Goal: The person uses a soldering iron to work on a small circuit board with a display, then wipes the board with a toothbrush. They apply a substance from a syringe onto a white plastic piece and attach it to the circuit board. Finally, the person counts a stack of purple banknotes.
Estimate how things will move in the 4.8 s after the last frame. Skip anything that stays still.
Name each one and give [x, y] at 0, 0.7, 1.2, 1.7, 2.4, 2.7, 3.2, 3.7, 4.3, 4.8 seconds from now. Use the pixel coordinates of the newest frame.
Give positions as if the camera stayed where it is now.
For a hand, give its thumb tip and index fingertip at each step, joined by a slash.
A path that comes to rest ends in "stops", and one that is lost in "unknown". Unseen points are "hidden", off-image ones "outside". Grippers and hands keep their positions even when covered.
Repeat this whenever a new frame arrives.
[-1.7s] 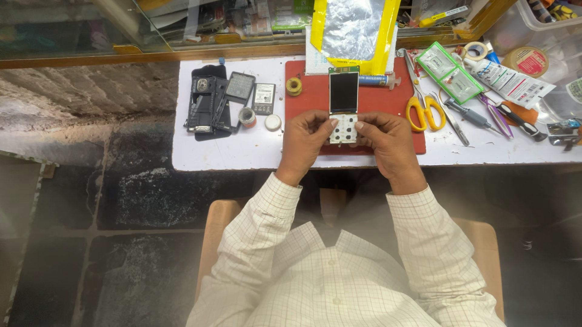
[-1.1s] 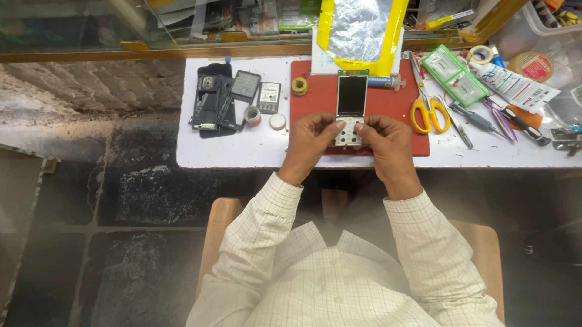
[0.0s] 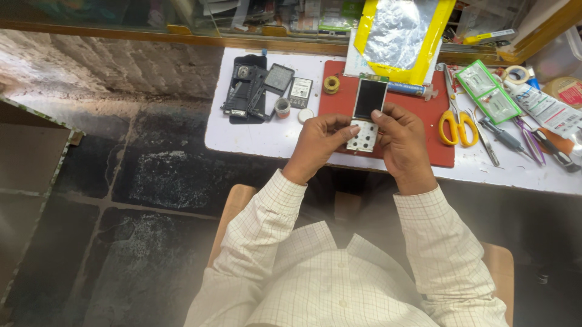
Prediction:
phone circuit board with display and white keypad: [367, 114] [402, 108] [394, 114] [396, 114] [400, 114] [383, 116] [370, 111] [371, 112] [388, 101] hidden
black phone front casing: [272, 92] [271, 91] [272, 90] [273, 78] [248, 66] [259, 83] stops
left hand: [354, 129]/[355, 123] [277, 126]/[252, 100] [276, 120]/[252, 102] [270, 92]/[263, 96] [252, 87]/[245, 91] [265, 107]/[256, 102] [262, 118]/[256, 110] [267, 179]/[263, 172] [304, 190]/[302, 184] [252, 182]/[248, 181]
right hand: [378, 114]/[374, 108] [411, 107]/[406, 97] [405, 112]/[397, 104] unknown

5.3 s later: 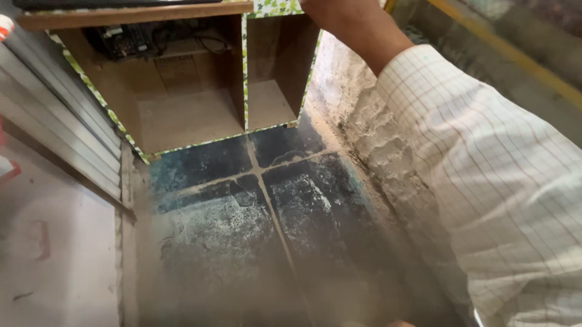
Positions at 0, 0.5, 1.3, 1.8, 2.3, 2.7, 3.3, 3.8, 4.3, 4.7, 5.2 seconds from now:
stack of purple banknotes: hidden [325, 29] outside outside outside outside outside outside outside outside outside
left hand: [433, 320]/[431, 320] [431, 314]/[431, 314] outside outside outside outside outside outside outside outside outside

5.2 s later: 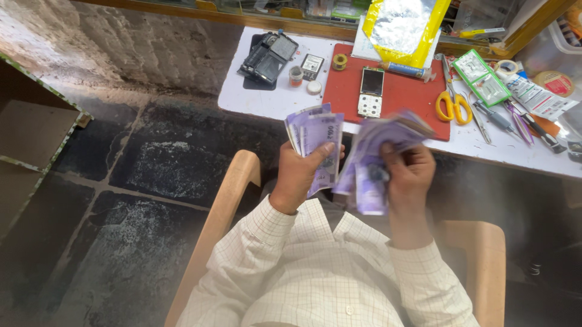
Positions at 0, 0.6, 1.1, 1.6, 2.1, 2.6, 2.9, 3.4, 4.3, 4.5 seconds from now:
stack of purple banknotes: [355, 154] [341, 155] [347, 149] [350, 151] [342, 152] [335, 158] [345, 152] [334, 148] stops
left hand: [331, 146]/[333, 137] [335, 146]/[335, 136] [327, 144]/[330, 137] [326, 144]/[329, 135] [326, 145]/[327, 135] [331, 147]/[331, 135] [322, 140]/[329, 136] [307, 131]/[320, 130] [291, 130]/[303, 127] [300, 134]/[297, 123]
right hand: [379, 148]/[382, 137] [367, 148]/[368, 139] [380, 144]/[382, 134] [378, 144]/[378, 135] [370, 145]/[371, 135] [352, 149]/[352, 139] [371, 143]/[370, 135] [357, 139]/[357, 132] [361, 141]/[360, 130] [357, 145]/[356, 134]

